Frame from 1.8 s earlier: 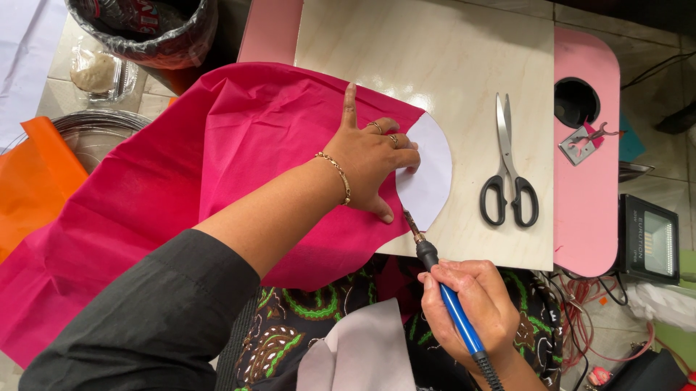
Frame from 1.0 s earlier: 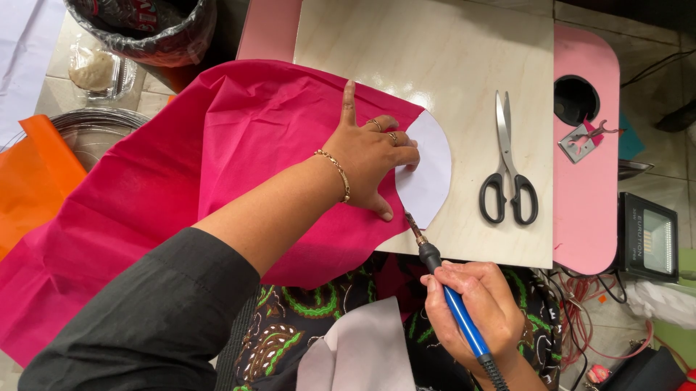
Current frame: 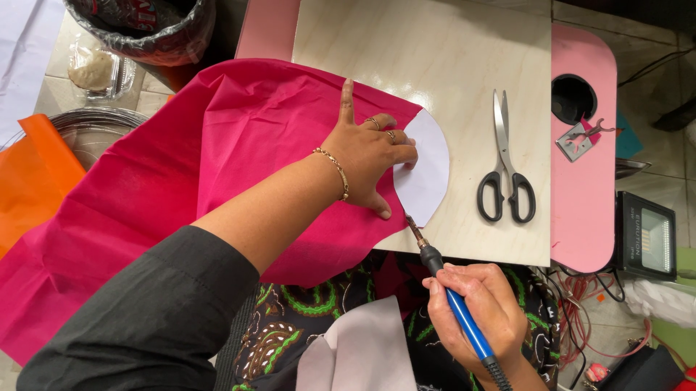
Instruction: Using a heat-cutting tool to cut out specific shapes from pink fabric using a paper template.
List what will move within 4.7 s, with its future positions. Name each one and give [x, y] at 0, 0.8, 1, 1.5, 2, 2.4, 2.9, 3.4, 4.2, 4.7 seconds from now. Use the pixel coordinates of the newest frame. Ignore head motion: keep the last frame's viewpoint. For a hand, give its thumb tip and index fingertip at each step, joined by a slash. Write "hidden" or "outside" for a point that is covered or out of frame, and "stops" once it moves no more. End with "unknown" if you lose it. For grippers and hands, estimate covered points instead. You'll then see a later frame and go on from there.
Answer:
blue soldering iron: [450, 294] [453, 298] [453, 299] [455, 302] [457, 306] [458, 307] [460, 310] [486, 327] [583, 176] [581, 179]
right hand: [436, 279]/[440, 277] [439, 285]/[444, 282] [439, 285]/[445, 283] [441, 289]/[447, 285] [443, 292]/[449, 290] [444, 295]/[451, 292] [447, 299]/[452, 295] [477, 315]/[484, 318] [585, 175]/[580, 170] [594, 177]/[578, 167]

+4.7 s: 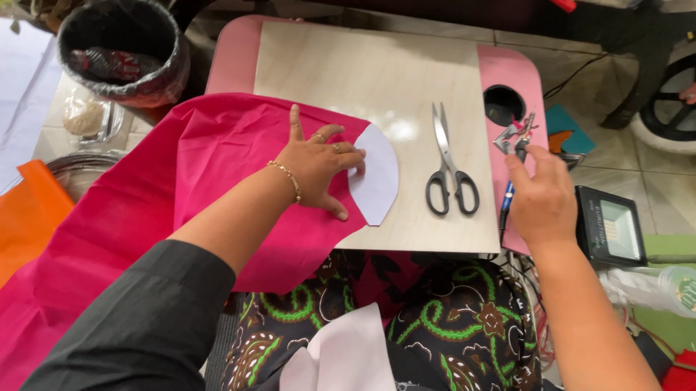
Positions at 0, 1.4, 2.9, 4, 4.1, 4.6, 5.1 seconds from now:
white paper petal template: [375, 175] [371, 176] [395, 176] [420, 285] [419, 287] [328, 208] [312, 197]
pink fabric petal: hidden hidden [420, 251] outside outside outside outside
left hand: [347, 220]/[356, 178] [320, 152]/[328, 125] [383, 217]/[380, 217] [395, 234]/[378, 260] [393, 230]/[381, 253] [289, 180]/[291, 199] [287, 186]/[293, 201]
right hand: [522, 170]/[509, 163] [364, 208]/[372, 190] [459, 242]/[472, 224] outside outside outside outside

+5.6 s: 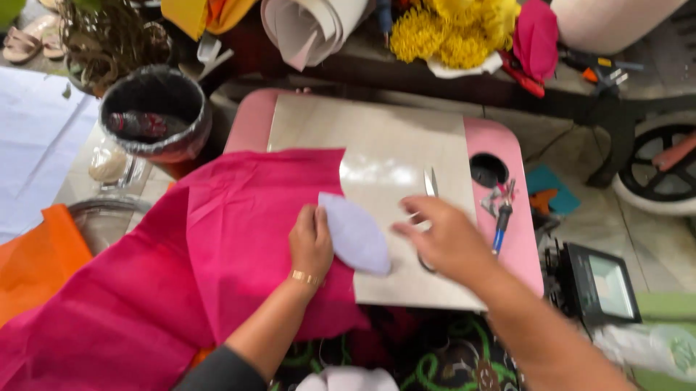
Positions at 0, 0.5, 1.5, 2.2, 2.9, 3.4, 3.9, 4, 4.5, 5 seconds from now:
white paper petal template: [355, 234] [363, 241] [370, 238] [378, 245] [361, 273] [364, 271] [362, 268] stops
large pink fabric sheet: [196, 266] [204, 273] [203, 277] [196, 288] [183, 295] stops
left hand: [321, 212]/[323, 221] [331, 276]/[327, 241] [353, 295]/[347, 254] [352, 295]/[339, 250] [353, 304]/[347, 271] [354, 300]/[344, 271] [353, 297]/[344, 266] [355, 296]/[346, 265] [351, 289]/[341, 261] [351, 285]/[339, 252]
right hand: [402, 221]/[406, 200] [369, 270]/[394, 236] [375, 271]/[404, 241] [405, 255]/[403, 257] outside outside outside/[480, 378] outside/[457, 363] [372, 389]/[375, 364] [517, 376]/[515, 365]

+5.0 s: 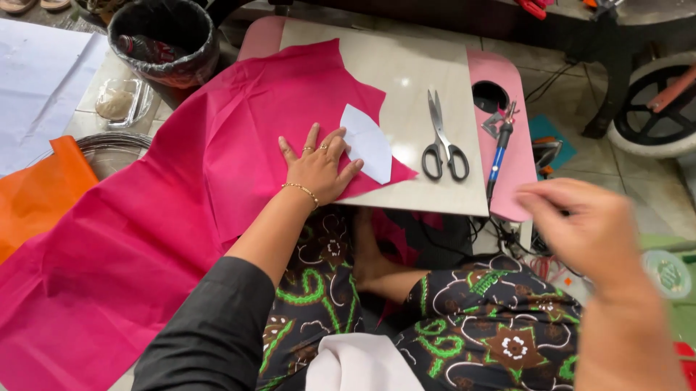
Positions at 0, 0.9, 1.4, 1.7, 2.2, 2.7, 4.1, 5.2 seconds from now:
large pink fabric sheet: [203, 195] [211, 177] [210, 175] [211, 172] [210, 173] [209, 175] stops
left hand: [360, 158]/[345, 138] [364, 168]/[360, 132] [371, 170]/[355, 134] [375, 175]/[354, 133] [375, 174]/[357, 133] [369, 172]/[359, 133] [373, 164]/[362, 127] [376, 160]/[362, 124]
right hand: [517, 203]/[515, 195] [398, 187]/[396, 177] [398, 188]/[395, 177] [397, 188]/[395, 177] [397, 188]/[395, 177] [406, 191]/[386, 180] [397, 188]/[394, 171] [513, 165]/[495, 152]

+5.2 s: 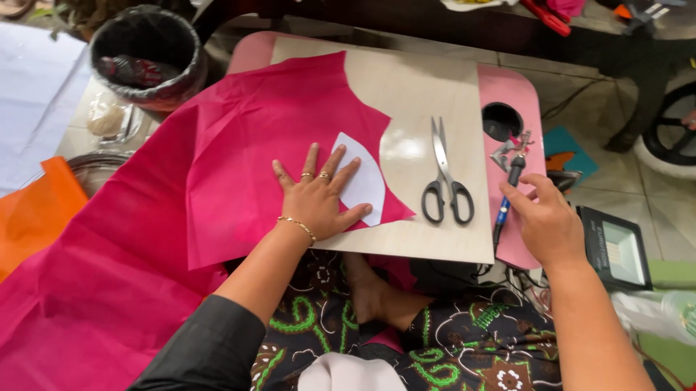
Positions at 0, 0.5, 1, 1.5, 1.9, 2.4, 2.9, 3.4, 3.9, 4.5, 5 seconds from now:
blue soldering iron: [510, 189] [527, 192] [598, 209] [443, 159] [441, 148] [425, 150] [425, 146] [429, 147] stops
right hand: [526, 203]/[506, 188] [536, 197]/[522, 188] [580, 203]/[605, 209] [441, 154]/[437, 153] [435, 138]/[435, 142] [413, 140]/[413, 145] [414, 138]/[414, 141] [420, 139]/[419, 142] stops

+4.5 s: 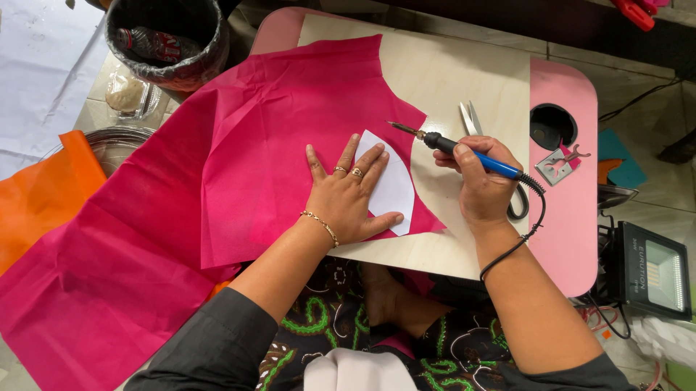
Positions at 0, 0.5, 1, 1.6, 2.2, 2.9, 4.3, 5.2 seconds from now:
blue soldering iron: [471, 155] [470, 157] [470, 159] [468, 161] [465, 160] [456, 142] [449, 140] [449, 141]
right hand: [462, 146]/[457, 147] [461, 146]/[456, 148] [461, 147]/[455, 149] [457, 149]/[453, 152] [453, 149]/[450, 153] [441, 132]/[440, 138] [433, 132]/[432, 135] [431, 132]/[431, 135]

